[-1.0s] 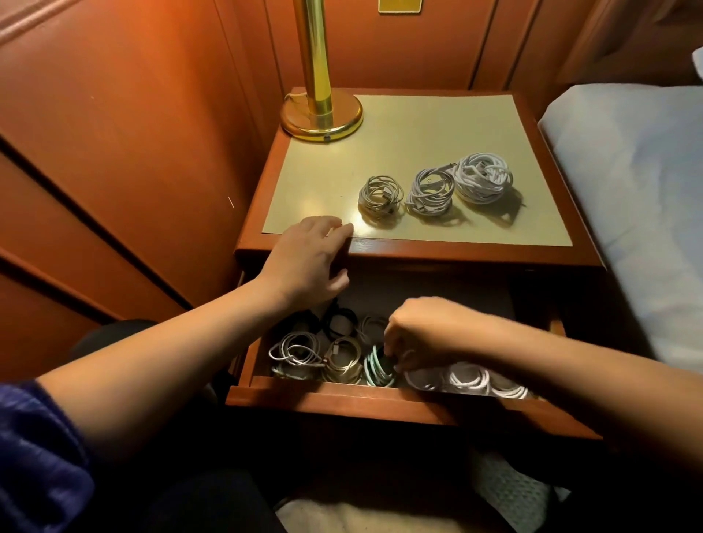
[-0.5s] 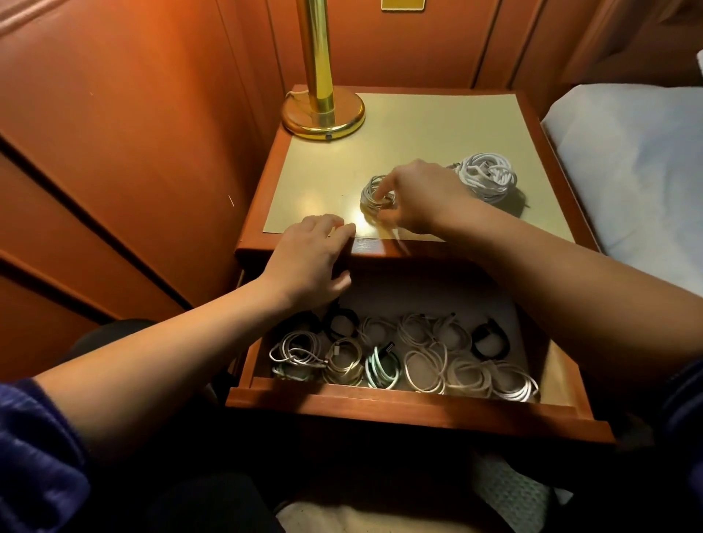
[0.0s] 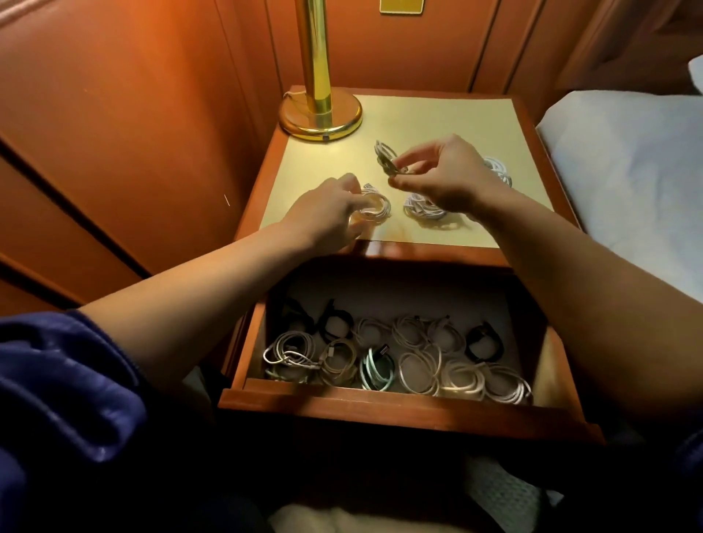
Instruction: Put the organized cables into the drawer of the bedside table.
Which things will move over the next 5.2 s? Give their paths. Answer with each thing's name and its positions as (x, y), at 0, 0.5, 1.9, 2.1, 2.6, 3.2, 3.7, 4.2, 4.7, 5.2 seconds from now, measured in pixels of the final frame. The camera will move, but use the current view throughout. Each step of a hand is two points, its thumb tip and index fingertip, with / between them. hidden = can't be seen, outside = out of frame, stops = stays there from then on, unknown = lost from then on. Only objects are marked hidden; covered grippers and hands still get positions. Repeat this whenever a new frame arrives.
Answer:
small coiled off-white cable: (387, 158) (445, 336) (466, 378) (466, 378) (466, 378) hidden hidden hidden hidden hidden
small coiled pinkish-white cable: (372, 206) (406, 258) (417, 375) (417, 375) (417, 375) (417, 375) (417, 375) (417, 375) (417, 375) hidden
coiled white cable: (424, 201) (424, 201) (437, 182) (454, 153) (498, 260) (497, 375) (503, 373) stops
coiled white cable: (424, 211) (424, 211) (424, 211) (435, 206) (439, 199) (466, 370) stops
large white cable bundle: (494, 174) (494, 174) (494, 174) (494, 174) (494, 174) (494, 174) (494, 174) (477, 181) (411, 260) (387, 354)
left hand: (371, 224)/(376, 203) (395, 282)/(394, 274) (428, 229)/(433, 206) (432, 233)/(435, 203) (433, 221)/(431, 210) (459, 383)/(461, 370) (447, 327)/(451, 317) (358, 249)/(350, 222) stops
right hand: (391, 181)/(391, 166) (469, 353)/(454, 350) (433, 198)/(433, 195) (451, 169)/(446, 163) (516, 285)/(497, 274) (519, 388)/(525, 385) (490, 293)/(484, 284) (464, 208)/(479, 182) (423, 299)/(420, 284) (408, 381)/(393, 355)

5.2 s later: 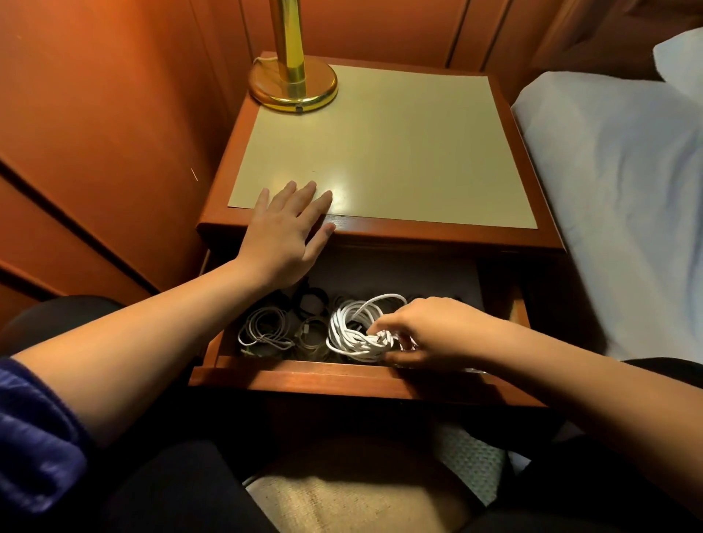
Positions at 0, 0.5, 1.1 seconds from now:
right hand: (382, 354)/(368, 330) (317, 405)/(362, 307) (318, 400)/(366, 297)

